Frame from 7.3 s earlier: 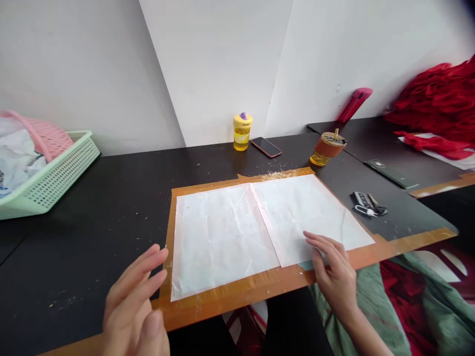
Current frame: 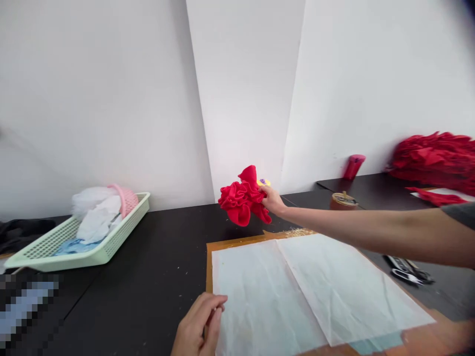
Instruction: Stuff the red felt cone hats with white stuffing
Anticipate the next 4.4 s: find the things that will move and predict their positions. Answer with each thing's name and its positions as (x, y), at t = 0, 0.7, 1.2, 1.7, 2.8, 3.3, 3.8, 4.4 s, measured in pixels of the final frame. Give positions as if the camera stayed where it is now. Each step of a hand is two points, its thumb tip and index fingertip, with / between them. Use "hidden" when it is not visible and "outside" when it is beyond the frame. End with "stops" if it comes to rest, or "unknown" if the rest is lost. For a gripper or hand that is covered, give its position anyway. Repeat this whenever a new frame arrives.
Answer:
red felt cone hat: hidden hidden hidden (269, 316) hidden hidden (292, 297) (279, 266)
right hand: (260, 195)/(252, 197) (208, 290)/(205, 294) (285, 341)/(280, 353) (298, 320)/(287, 309) (329, 351)/(318, 344) outside/(371, 344) outside (343, 304)/(322, 295)

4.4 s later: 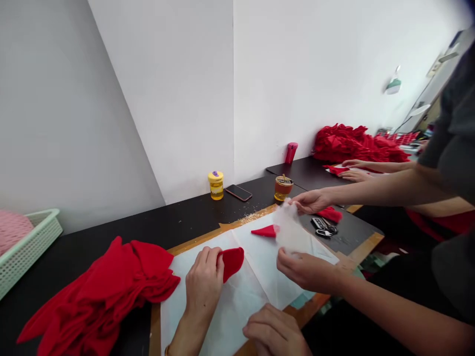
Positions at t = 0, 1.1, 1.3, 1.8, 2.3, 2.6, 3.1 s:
red felt cone hat: (230, 262) (235, 273) (235, 272) (236, 272) (229, 270) (229, 275) (334, 262)
left hand: (218, 255)/(222, 253) (224, 267)/(228, 264) (223, 266)/(228, 264) (225, 265)/(229, 265) (223, 259)/(225, 262) (221, 260)/(223, 264) (206, 259)/(213, 253)
right hand: (283, 281)/(267, 278) (260, 326)/(247, 324) (259, 329)/(245, 328) unknown

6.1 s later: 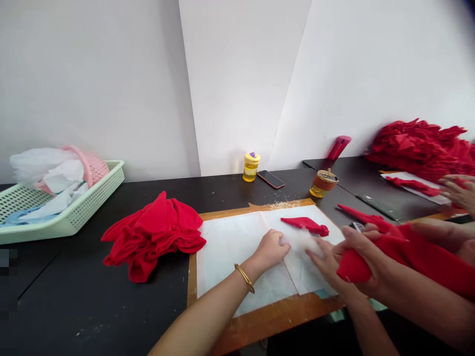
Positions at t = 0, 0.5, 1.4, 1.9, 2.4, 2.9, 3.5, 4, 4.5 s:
red felt cone hat: hidden hidden hidden hidden (234, 237) (248, 242) (247, 235) (251, 248) (255, 261)
small wad of white stuffing: (284, 240) (278, 239) (261, 252) (273, 249) (247, 244) hidden hidden hidden hidden
left hand: (287, 246)/(284, 245) (282, 241)/(278, 243) (269, 267)/(268, 253) (193, 221)/(194, 230) (234, 236)/(239, 234) (260, 245)/(263, 243) (270, 260)/(275, 261) (247, 263)/(231, 238) (265, 260)/(245, 244)

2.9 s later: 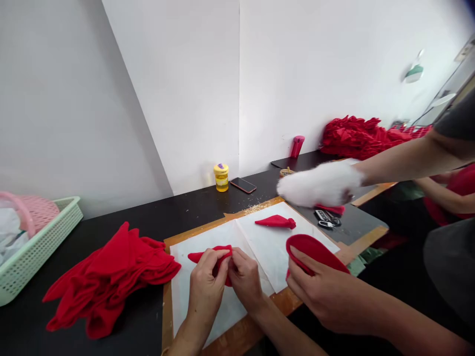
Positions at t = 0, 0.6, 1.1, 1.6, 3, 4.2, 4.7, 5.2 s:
red felt cone hat: (217, 258) (213, 251) (219, 263) (225, 275) (229, 307) (223, 318) (216, 322) (208, 321)
left hand: (227, 257)/(232, 255) (234, 271)/(241, 271) (211, 281)/(195, 259) (230, 272)/(217, 260) (234, 290)/(220, 272) (193, 290)/(204, 281) (220, 294)/(217, 294) (195, 277)/(204, 294)
right hand: (227, 256)/(224, 267) (233, 278)/(224, 287) unknown

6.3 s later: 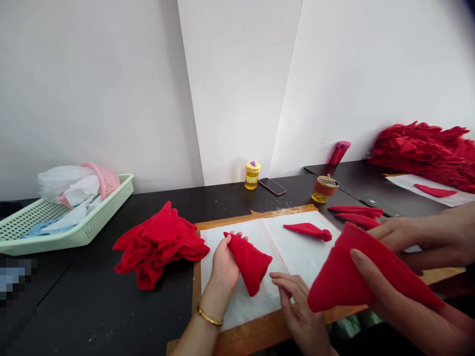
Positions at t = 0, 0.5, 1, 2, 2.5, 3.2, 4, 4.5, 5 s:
red felt cone hat: (249, 262) (236, 259) (242, 252) (243, 254) (242, 254) (243, 260) stops

